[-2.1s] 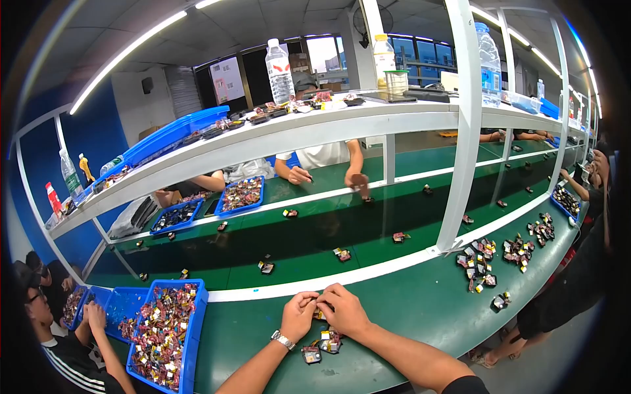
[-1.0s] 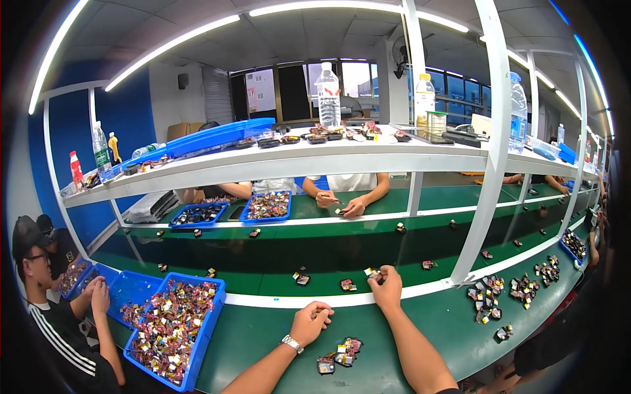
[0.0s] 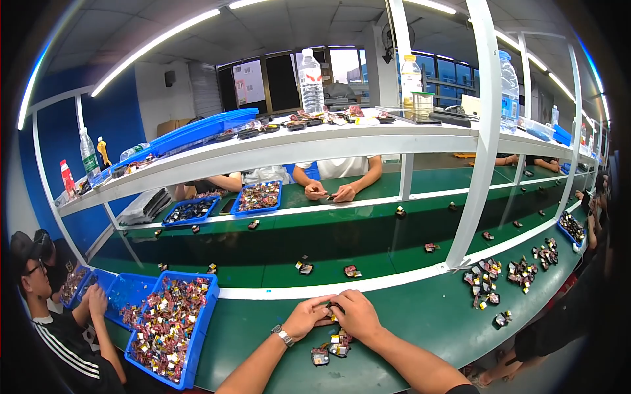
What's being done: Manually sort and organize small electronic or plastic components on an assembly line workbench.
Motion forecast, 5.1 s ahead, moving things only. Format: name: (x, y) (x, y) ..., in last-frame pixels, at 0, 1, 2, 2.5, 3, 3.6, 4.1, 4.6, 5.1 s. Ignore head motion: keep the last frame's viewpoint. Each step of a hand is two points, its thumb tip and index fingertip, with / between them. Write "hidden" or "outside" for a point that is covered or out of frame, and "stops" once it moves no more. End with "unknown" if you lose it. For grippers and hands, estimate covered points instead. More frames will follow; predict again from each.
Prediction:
left hand: (328, 310)/(334, 300) (325, 312)/(328, 299) stops

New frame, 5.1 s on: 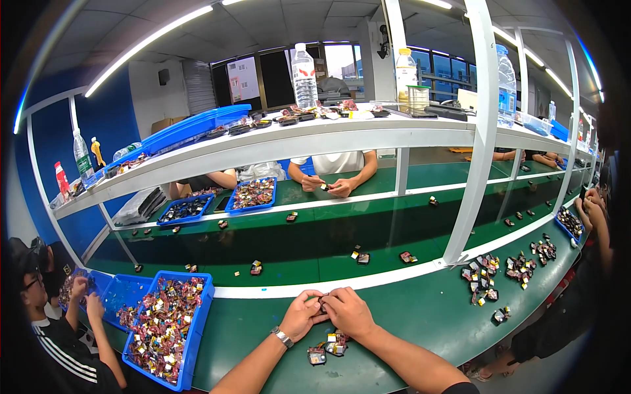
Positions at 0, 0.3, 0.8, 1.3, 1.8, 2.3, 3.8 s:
small black electronic module with wires: (321, 304) (324, 304) (312, 296) (340, 262) stops
small black electronic module with wires: (362, 258) (362, 258) (362, 258) (362, 258) (376, 251) (303, 302) (352, 299)
left hand: (320, 303)/(320, 295) (321, 304)/(321, 295) (312, 300)/(311, 289) (316, 302)/(319, 294) (323, 303)/(328, 300) (321, 301)/(334, 306) (321, 312)/(324, 301)
right hand: (329, 307)/(325, 300) (329, 305)/(326, 301) (318, 307)/(315, 294) (349, 267)/(353, 254) (384, 255)/(397, 248) (339, 319)/(335, 288) (329, 317)/(328, 311)

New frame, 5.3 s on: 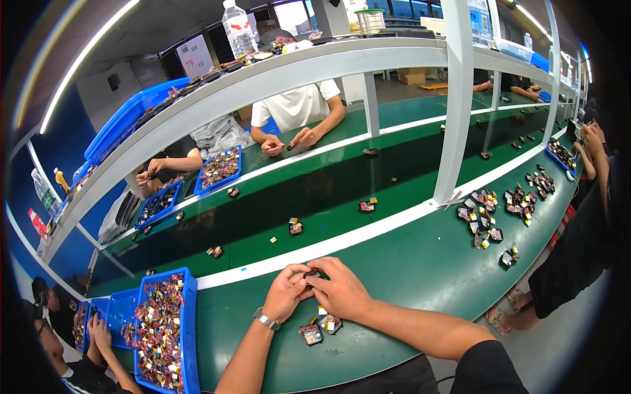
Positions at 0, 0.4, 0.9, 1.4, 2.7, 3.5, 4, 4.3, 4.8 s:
small black electronic module with wires: (313, 277) (313, 278) (312, 278) (312, 277) (305, 279) (289, 275) (295, 274) (292, 279) (305, 266)
left hand: (304, 279)/(308, 270) (307, 279)/(307, 269) (305, 279)/(305, 269) (304, 280)/(303, 269) (309, 278)/(310, 268) (307, 276)/(308, 265) (308, 277)/(309, 266) (308, 278)/(309, 267) (292, 273)/(289, 258)
right hand: (317, 289)/(311, 280) (317, 286)/(313, 280) (317, 286)/(310, 278) (317, 285)/(311, 279) (320, 282)/(315, 275) (318, 280)/(314, 273) (319, 279)/(315, 273) (319, 281)/(312, 273) (300, 279)/(297, 263)

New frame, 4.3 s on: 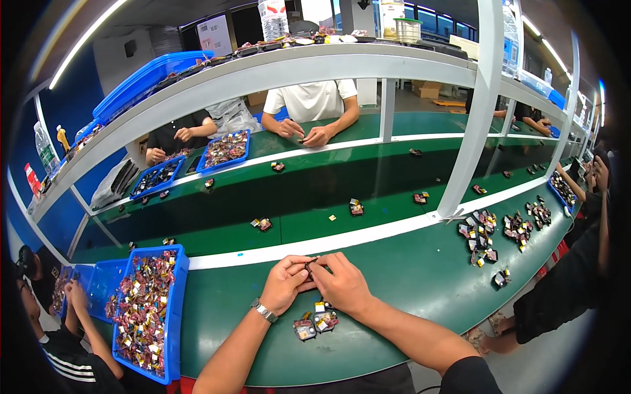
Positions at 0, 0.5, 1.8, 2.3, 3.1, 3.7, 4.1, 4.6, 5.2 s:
small black electronic module with wires: (311, 269) (349, 256) (388, 205) stops
small black electronic module with wires: (356, 208) (356, 208) (357, 209) (313, 274) (317, 273) stops
left hand: (308, 271)/(310, 260) (292, 264)/(290, 249) (299, 267)/(305, 262) (307, 270)/(318, 261) (313, 275)/(316, 259) (313, 276)/(317, 263) (309, 272)/(313, 263) stops
right hand: (318, 275)/(314, 266) (299, 271)/(299, 255) (350, 219)/(362, 201) (326, 281)/(317, 250) (322, 274)/(320, 268) (325, 279)/(323, 276) (318, 279)/(317, 273) stops

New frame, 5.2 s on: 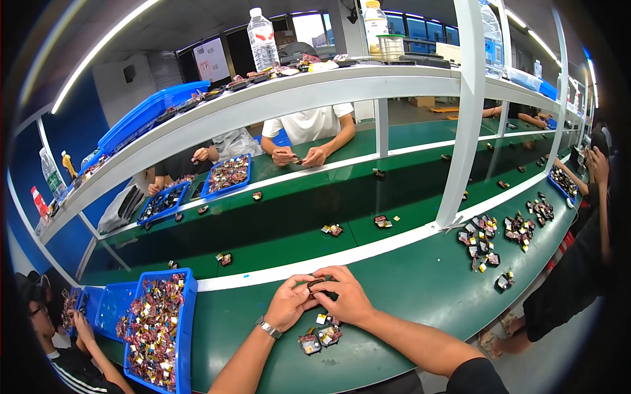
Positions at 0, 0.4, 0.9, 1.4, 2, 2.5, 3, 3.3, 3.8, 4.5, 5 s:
small black electronic module with wires: (317, 287) (315, 282) (307, 284) (301, 286) (305, 288) (304, 272) (332, 237) stops
small black electronic module with wires: (333, 230) (333, 230) (333, 230) (333, 230) (333, 230) (333, 230) (333, 230) (368, 215) (417, 259) (255, 306) (275, 300)
left hand: (308, 289)/(311, 279) (308, 288)/(309, 278) (309, 285)/(312, 276) (310, 286)/(313, 276) (311, 286)/(313, 276) (303, 280)/(300, 264) (300, 282)/(304, 275) (309, 285)/(312, 280) (281, 295)/(283, 290) (302, 291)/(310, 279) (310, 291)/(316, 278)
right hand: (318, 295)/(314, 288) (317, 294)/(311, 287) (320, 287)/(317, 281) (319, 289)/(316, 284) (320, 288)/(317, 283) (311, 276)/(311, 264) (359, 234)/(364, 220) (372, 227)/(383, 207) (369, 267)/(374, 243) (314, 298)/(306, 276) (316, 292)/(319, 286)

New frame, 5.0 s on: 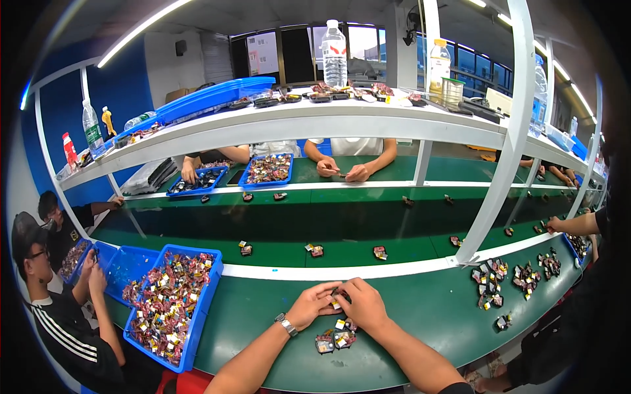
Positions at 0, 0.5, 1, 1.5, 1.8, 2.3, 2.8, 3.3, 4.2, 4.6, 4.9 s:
small black electronic module with wires: (338, 297) (338, 290) (342, 295) (347, 293) (347, 293) (351, 293) (347, 293) (350, 295) (341, 293) stops
left hand: (332, 297)/(339, 286) (331, 300)/(335, 286) (330, 305)/(335, 292) (324, 299)/(330, 291) stops
right hand: (338, 299)/(342, 293) (340, 303)/(340, 298) (338, 306)/(337, 303) (333, 306)/(332, 300) (332, 304)/(330, 299) (330, 302)/(328, 296) (329, 304)/(326, 297) (329, 304)/(325, 295) (335, 297)/(334, 293) stops

